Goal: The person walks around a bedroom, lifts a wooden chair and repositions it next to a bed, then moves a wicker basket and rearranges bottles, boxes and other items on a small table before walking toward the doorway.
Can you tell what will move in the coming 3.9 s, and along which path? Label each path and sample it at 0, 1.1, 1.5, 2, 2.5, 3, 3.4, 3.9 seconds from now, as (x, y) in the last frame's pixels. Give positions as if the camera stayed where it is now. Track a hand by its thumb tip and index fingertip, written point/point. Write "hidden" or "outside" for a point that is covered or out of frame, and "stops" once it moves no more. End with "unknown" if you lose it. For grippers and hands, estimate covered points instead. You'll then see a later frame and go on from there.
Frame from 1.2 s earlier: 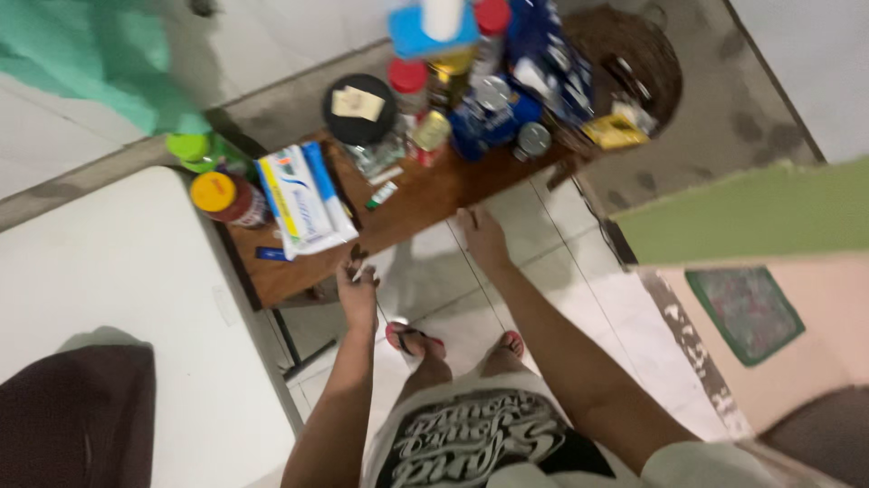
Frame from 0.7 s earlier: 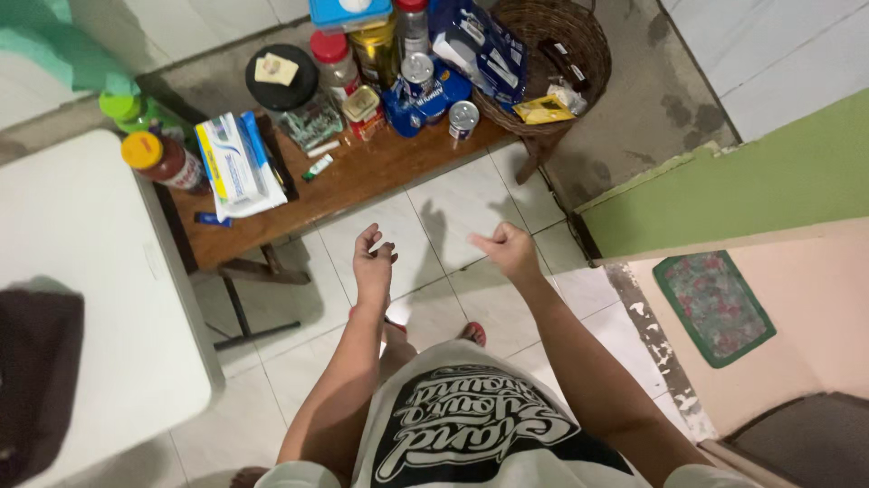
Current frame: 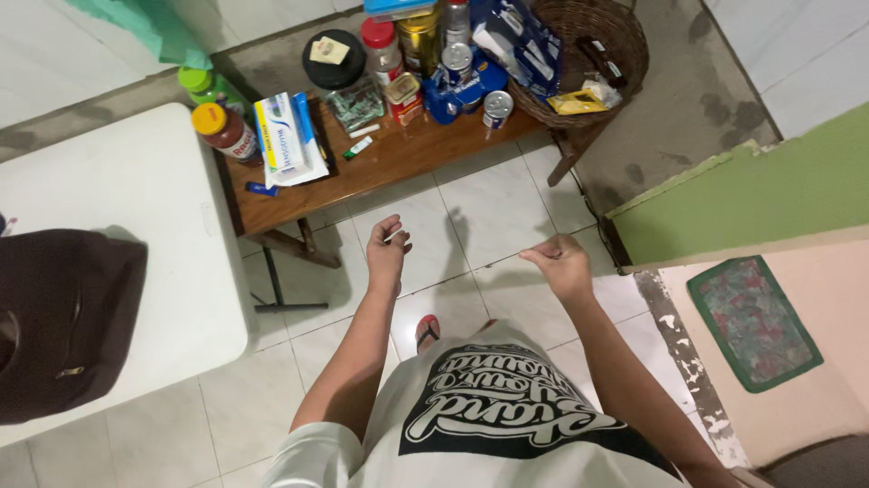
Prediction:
small white cigarette-like stick: (394, 235) (364, 253) (365, 252) (374, 244) (423, 247) (475, 258) (581, 304) (666, 317)
left hand: (402, 235)/(398, 219) (370, 247)/(372, 237) (373, 239)/(372, 242) (382, 244)/(373, 217) (427, 253)/(433, 237) (478, 260)/(488, 247) (588, 307)/(597, 298) (671, 320)/(682, 316)
right hand: (531, 248)/(542, 253) (519, 237)/(507, 208) (508, 272)/(500, 245) (508, 278)/(503, 253) (542, 333)/(542, 307) (599, 375)/(604, 347) (732, 461)/(740, 432) outside

